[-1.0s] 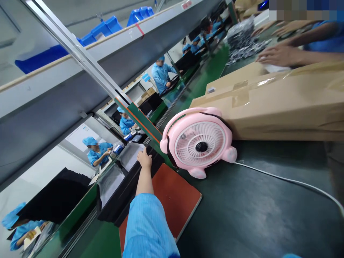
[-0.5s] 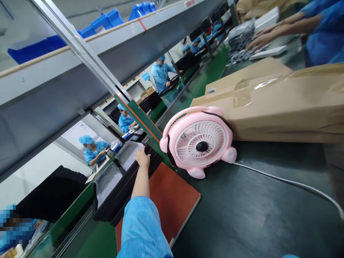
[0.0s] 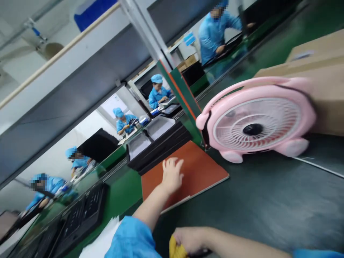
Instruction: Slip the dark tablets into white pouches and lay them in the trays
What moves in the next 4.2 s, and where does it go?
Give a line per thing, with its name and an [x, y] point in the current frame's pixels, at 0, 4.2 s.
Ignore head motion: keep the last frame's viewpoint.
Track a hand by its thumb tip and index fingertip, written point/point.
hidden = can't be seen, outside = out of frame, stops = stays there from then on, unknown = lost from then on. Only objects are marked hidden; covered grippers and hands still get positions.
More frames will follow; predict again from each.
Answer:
white pouch: [102, 244] outside
left hand: [179, 174]/[181, 159] outside

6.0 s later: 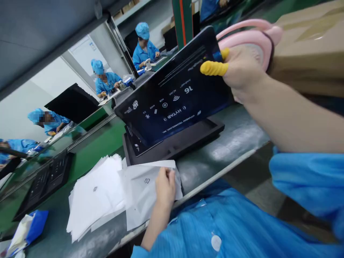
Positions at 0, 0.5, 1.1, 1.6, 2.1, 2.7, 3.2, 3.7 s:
dark tablet: [172, 97] [185, 135] [167, 165] [180, 158] [161, 187] [157, 159] [133, 189] [136, 164]
white pouch: [148, 190] [147, 193] [136, 203] [138, 205] [117, 191] [125, 170] [128, 195] [145, 173]
left hand: [173, 170]/[171, 174] [151, 173]/[151, 177] [133, 180]/[134, 185] [146, 177]/[148, 179] [104, 186]/[107, 192] [141, 192]/[142, 199] [170, 182]/[168, 186] [120, 174]/[119, 179]
right hand: [204, 63]/[198, 71] [224, 124]/[222, 120] [189, 171]/[192, 169] [202, 157]/[202, 150] [180, 183]/[184, 183] [171, 146]/[173, 145] [152, 172]/[155, 176] [139, 158]/[139, 154]

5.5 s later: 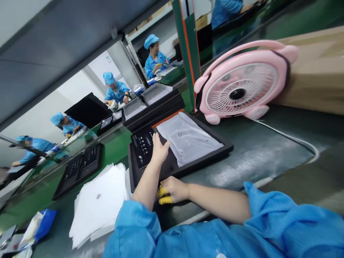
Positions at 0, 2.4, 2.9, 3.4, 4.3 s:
dark tablet: [188, 138] [180, 144] stops
dark tablet: [144, 147] [155, 186] [150, 199] [145, 212] [116, 219]
white pouch: [188, 138] [180, 144] stops
white pouch: [99, 199] hidden [128, 223] [118, 208] [112, 224]
right hand: [158, 204]/[159, 201] [169, 178]/[178, 181] [162, 194]/[174, 198] [163, 212]/[167, 210] [139, 193]/[147, 196]

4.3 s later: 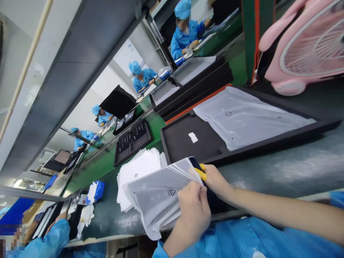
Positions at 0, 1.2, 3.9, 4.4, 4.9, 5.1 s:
black foam tray: [231, 128] [231, 128] [168, 69] [184, 78] [185, 73] [185, 73]
dark tablet: [247, 118] [247, 118] [183, 47] [196, 62] [196, 59] [198, 58]
dark tablet: [167, 192] [174, 166] [148, 83] [166, 87] stops
white pouch: [247, 118] [247, 118] [183, 47] [196, 62] [196, 59] [198, 58]
white pouch: [161, 197] [179, 173] [148, 83] [166, 87] stops
left hand: [201, 188]/[206, 199] [162, 174]/[158, 172] [141, 102]/[139, 101] [152, 103]/[153, 105] stops
right hand: [186, 173]/[194, 177] [183, 147]/[189, 144] [211, 38]/[213, 33] [221, 46]/[225, 49] [227, 40]/[229, 45] [230, 39]/[231, 44]

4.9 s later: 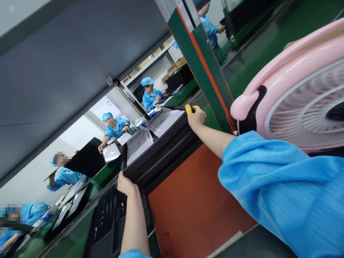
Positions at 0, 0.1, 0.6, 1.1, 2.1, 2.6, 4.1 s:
black foam tray: [114, 219] [114, 219] [114, 219] [99, 238] outside hidden hidden
dark tablet: [122, 206] [122, 206] [122, 206] [121, 200] outside [241, 248] outside
dark tablet: [104, 217] [104, 217] [104, 217] [93, 227] outside outside outside
left hand: [120, 172]/[121, 171] [120, 174]/[122, 172] [127, 177]/[127, 177] [137, 208]/[136, 212] outside outside unknown
right hand: [188, 106]/[191, 109] [191, 106]/[192, 109] [192, 110]/[194, 109] [204, 218]/[197, 208] unknown

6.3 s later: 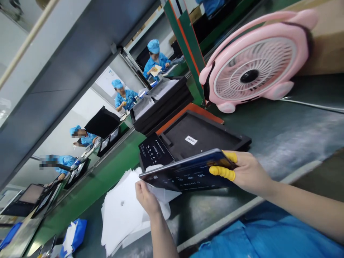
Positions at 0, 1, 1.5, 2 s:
dark tablet: [188, 173] [188, 166] [186, 167] [181, 163]
white pouch: [154, 188] [146, 184] [143, 171] [173, 168]
left hand: [143, 180]/[147, 187] [165, 189]/[170, 196] [176, 164]/[181, 174] [162, 157]/[156, 148]
right hand: [210, 170]/[209, 166] [201, 162]/[203, 161] [185, 156]/[185, 155] [177, 155]/[180, 156]

